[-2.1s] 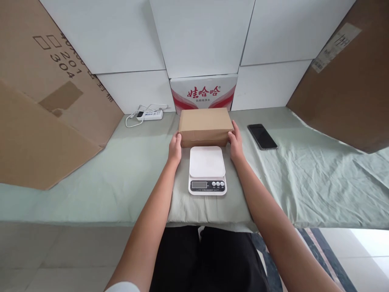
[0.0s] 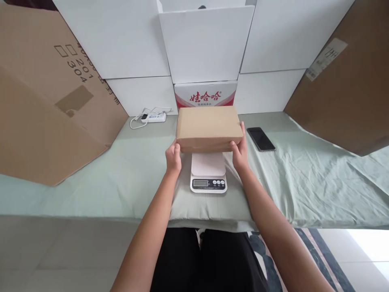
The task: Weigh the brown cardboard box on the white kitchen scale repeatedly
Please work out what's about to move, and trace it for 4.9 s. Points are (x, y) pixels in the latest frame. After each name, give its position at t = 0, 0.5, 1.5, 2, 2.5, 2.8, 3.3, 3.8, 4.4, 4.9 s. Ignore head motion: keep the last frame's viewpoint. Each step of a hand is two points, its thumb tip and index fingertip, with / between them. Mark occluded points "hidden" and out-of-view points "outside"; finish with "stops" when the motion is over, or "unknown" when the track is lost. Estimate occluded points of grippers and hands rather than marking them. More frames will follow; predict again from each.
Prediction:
small brown cardboard box: (208, 130) (213, 148) (210, 129) (210, 129) (209, 129) (209, 130) (211, 127) (211, 128) (214, 147) (214, 148)
left hand: (177, 142)/(186, 146) (177, 161)/(187, 154) (182, 134)/(188, 132) (183, 133)/(187, 131) (181, 133)/(186, 131) (182, 133)/(188, 132) (183, 134)/(188, 130) (182, 141)/(186, 133) (180, 163)/(185, 157) (179, 163)/(185, 155)
right hand: (230, 142)/(237, 122) (237, 160)/(244, 140) (225, 135)/(233, 121) (229, 133)/(237, 120) (227, 134)/(230, 122) (226, 133)/(229, 122) (227, 133)/(230, 120) (230, 138)/(238, 120) (238, 157)/(242, 137) (242, 158)/(243, 139)

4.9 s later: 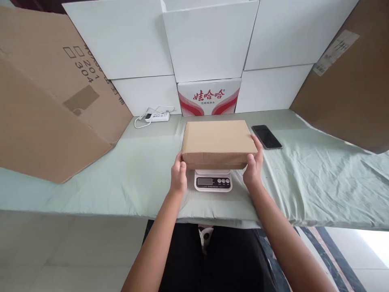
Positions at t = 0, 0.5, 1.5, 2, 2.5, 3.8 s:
small brown cardboard box: (218, 145) (215, 116) (213, 127) (213, 128) (213, 127) (217, 146)
left hand: (183, 160)/(188, 153) (182, 127)/(189, 124) (185, 130)/(191, 130) (182, 129)/(188, 129) (185, 130)/(193, 132) (180, 161)/(188, 152)
right hand: (248, 155)/(249, 136) (238, 126)/(247, 106) (231, 129)/(235, 116) (234, 130)/(239, 119) (228, 131)/(230, 121) (239, 159)/(243, 140)

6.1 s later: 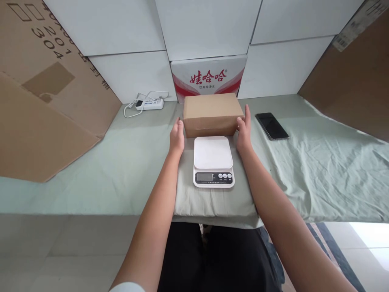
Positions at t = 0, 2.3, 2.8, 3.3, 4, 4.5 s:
small brown cardboard box: (213, 115) (212, 115) (212, 115) (212, 115) (213, 110) (219, 131)
right hand: (237, 116)/(242, 104) (245, 125)/(254, 132) (244, 123)/(253, 132) (257, 115)/(253, 126) (232, 120)/(235, 103) (246, 148)/(258, 118)

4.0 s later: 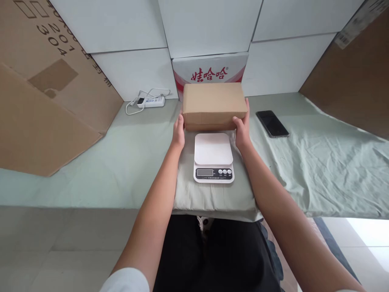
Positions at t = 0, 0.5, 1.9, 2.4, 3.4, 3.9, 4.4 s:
small brown cardboard box: (214, 107) (220, 127) (218, 133) (211, 101) (211, 111) stops
left hand: (179, 114)/(190, 108) (177, 148)/(187, 128) (172, 151)/(186, 135) (174, 108)/(183, 100) (182, 115)/(187, 112) unknown
right hand: (233, 117)/(236, 100) (246, 143)/(259, 114) (255, 146)/(255, 122) (238, 108)/(245, 82) (228, 118)/(237, 100) stops

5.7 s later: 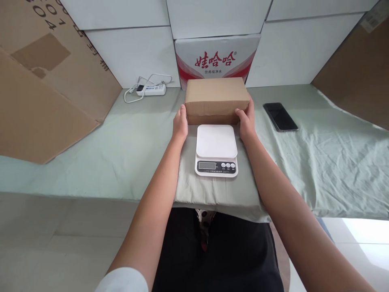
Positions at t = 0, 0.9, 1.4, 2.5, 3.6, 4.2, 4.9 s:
small brown cardboard box: (216, 101) (223, 113) (225, 123) (217, 95) stops
right hand: (234, 108)/(239, 93) (249, 130)/(257, 106) (256, 140)/(262, 116) (237, 105)/(248, 85) (238, 104)/(246, 87) (237, 102)/(242, 88) (238, 105)/(242, 90)

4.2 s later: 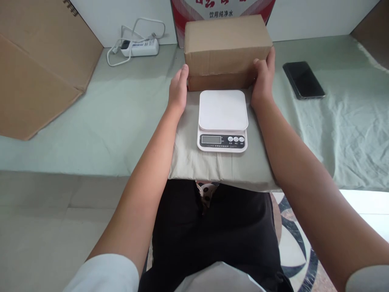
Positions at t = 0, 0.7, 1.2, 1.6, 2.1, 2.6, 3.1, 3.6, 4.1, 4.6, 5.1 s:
small brown cardboard box: (226, 53) (227, 52) (227, 53) (228, 51) (241, 67) (233, 84) (241, 19) (223, 57) (222, 60) (225, 50) (243, 76)
left hand: (183, 62)/(190, 70) (188, 61)/(193, 72) (198, 68)/(195, 68) (192, 63)/(194, 65) (186, 102)/(180, 85) unknown
right hand: (251, 60)/(259, 40) (250, 67)/(259, 43) (251, 69)/(259, 43) (248, 63)/(260, 39) (272, 104)/(304, 55) (273, 108)/(302, 64) (290, 43)/outside (250, 64)/(258, 39) unknown

